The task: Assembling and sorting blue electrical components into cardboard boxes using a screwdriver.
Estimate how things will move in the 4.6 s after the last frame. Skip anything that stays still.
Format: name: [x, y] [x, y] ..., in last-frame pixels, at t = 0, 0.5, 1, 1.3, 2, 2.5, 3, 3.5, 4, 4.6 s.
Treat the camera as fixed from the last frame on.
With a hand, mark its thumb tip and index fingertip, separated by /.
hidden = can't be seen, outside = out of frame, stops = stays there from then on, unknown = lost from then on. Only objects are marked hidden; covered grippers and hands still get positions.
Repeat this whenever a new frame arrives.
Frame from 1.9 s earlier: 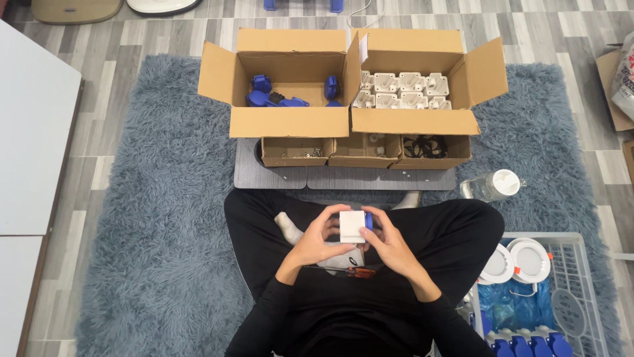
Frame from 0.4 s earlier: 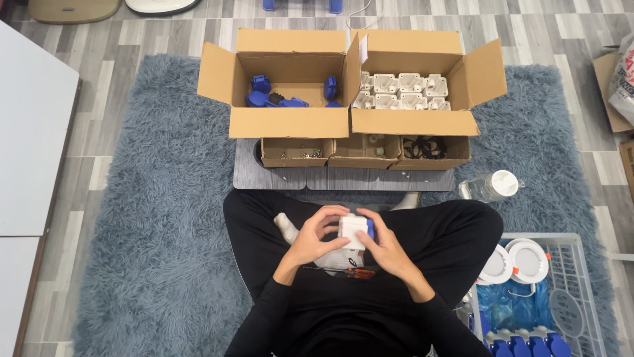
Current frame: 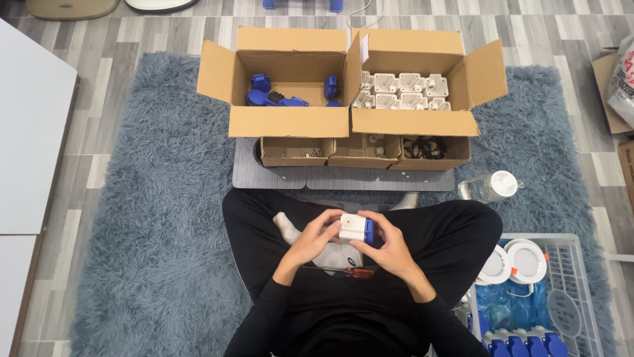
assembled white socket with blue lid: [356, 229] [357, 230] [406, 236] [573, 279] [521, 337] [516, 336] stops
left hand: [339, 223]/[346, 213] [348, 237]/[345, 210] [353, 233]/[359, 224] [354, 250]/[358, 238] [375, 237]/[372, 226] [406, 250]/[402, 241] [507, 333]/[509, 314] [511, 336]/[515, 323] [495, 275]/[493, 271] [349, 88]/[341, 75]
right hand: [352, 245]/[358, 214] [352, 250]/[357, 215] [400, 253]/[409, 219] [572, 287]/[595, 268] [517, 343]/[530, 328] [532, 321]/[544, 303] [498, 170]/[499, 170] [484, 174]/[489, 174] [482, 172]/[487, 174] [497, 164]/[498, 163]

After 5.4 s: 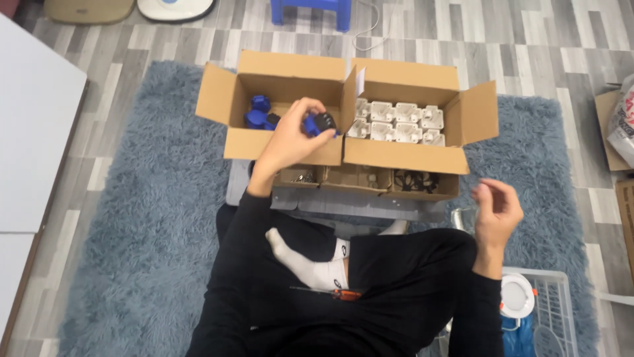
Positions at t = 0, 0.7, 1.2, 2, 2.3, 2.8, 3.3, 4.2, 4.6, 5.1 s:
blue socket insert with black back: [319, 124] [312, 222] [329, 219] [330, 216] [336, 204] [340, 206] [340, 206] [338, 213] stops
black rubber gasket: hidden hidden hidden [421, 196] [372, 209] [347, 219] [341, 219] [338, 212] stops
left hand: [333, 138]/[323, 113] [323, 241]/[325, 208] [337, 238]/[338, 206] [341, 228]/[334, 202] [339, 216]/[333, 197] [334, 216]/[340, 209] [335, 219]/[336, 215] [329, 216]/[331, 216] [330, 218]/[332, 218] [331, 221]/[331, 221]
right hand: [476, 185]/[479, 182] [398, 176]/[411, 180] [400, 188]/[419, 180] [424, 203]/[429, 196] [379, 219]/[381, 212] [353, 221]/[357, 206] [349, 220]/[348, 218] [349, 216]/[346, 213] [348, 216]/[344, 215] [349, 219]/[347, 219]

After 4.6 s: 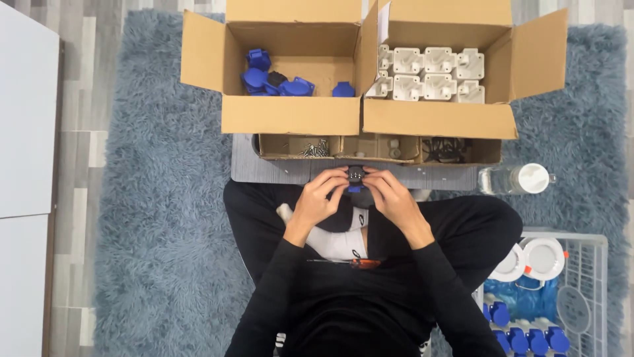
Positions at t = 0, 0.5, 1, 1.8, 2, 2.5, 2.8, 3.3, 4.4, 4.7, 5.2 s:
blue socket insert with black back: [355, 178] [356, 178] [351, 178] [350, 179] [352, 175] [350, 175] [345, 178] [345, 184] [338, 186] [330, 204] [358, 236]
black rubber gasket: [355, 176] [356, 176] [352, 177] [351, 179] [352, 175] [353, 174] [347, 177] [346, 182] [336, 184] [330, 202] hidden
white socket housing: hidden hidden hidden hidden hidden hidden hidden hidden [462, 174] [383, 214] [374, 227]
left hand: [347, 183]/[349, 183] [347, 185]/[347, 186] [358, 194]/[344, 166] [358, 194]/[343, 162] [358, 192]/[344, 160] [359, 190]/[349, 158] [355, 194]/[340, 160] [360, 201]/[341, 163] [337, 194]/[338, 168] [341, 220]/[331, 184] [359, 251]/[362, 222]
right hand: [366, 181]/[362, 180] [367, 183]/[365, 183] [367, 185]/[362, 184] [360, 189]/[359, 187] [374, 172]/[374, 171] [403, 56]/[407, 51] [412, 56]/[412, 45] [419, 48]/[422, 45] [490, 183]/[474, 155] [388, 230]/[395, 188] [361, 243]/[364, 213]

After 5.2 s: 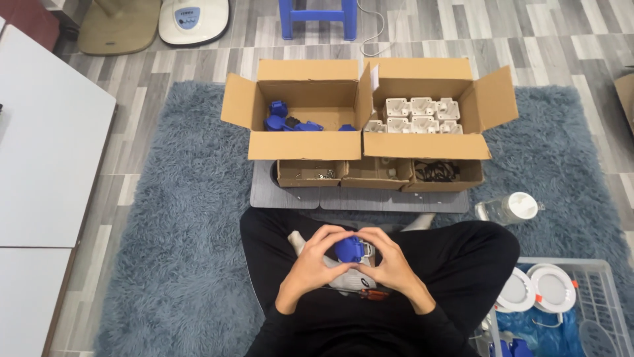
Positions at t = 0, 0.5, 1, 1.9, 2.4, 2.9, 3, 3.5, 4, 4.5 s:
blue socket insert with black back: [349, 249] [359, 249] [355, 246] [310, 239] [305, 242] [300, 236] [300, 236] [313, 237] [321, 240] [329, 240]
white socket housing: [365, 250] [365, 250] [359, 248] [324, 237] [320, 238] [315, 232] [316, 231] [326, 231] [331, 234] [333, 229]
left hand: [351, 267]/[351, 237] [359, 265]/[357, 237] [358, 257]/[352, 226] [315, 230]/[319, 213] [309, 233]/[312, 219] [303, 227]/[310, 214] [303, 226]/[310, 213] [320, 229]/[322, 216] [335, 237]/[332, 218] [348, 247]/[338, 219]
right hand: [355, 268]/[355, 236] [360, 262]/[365, 230] [357, 258]/[361, 231] [357, 167]/[367, 164] [344, 169]/[361, 160] [358, 172]/[359, 164] [360, 174]/[358, 165] [342, 245]/[338, 237] [347, 243]/[343, 237] [347, 241]/[348, 233]

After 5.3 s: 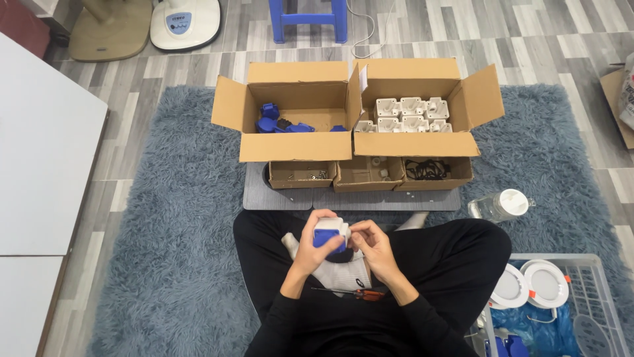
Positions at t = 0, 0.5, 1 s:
blue socket insert with black back: [328, 239] [331, 211] [338, 200]
white socket housing: [332, 228] [333, 215] [336, 208]
left hand: [346, 239]/[336, 217] [343, 224]/[333, 196] [350, 210]/[333, 189]
right hand: [351, 234]/[351, 228] [330, 297]/[329, 286] [337, 295]/[331, 292]

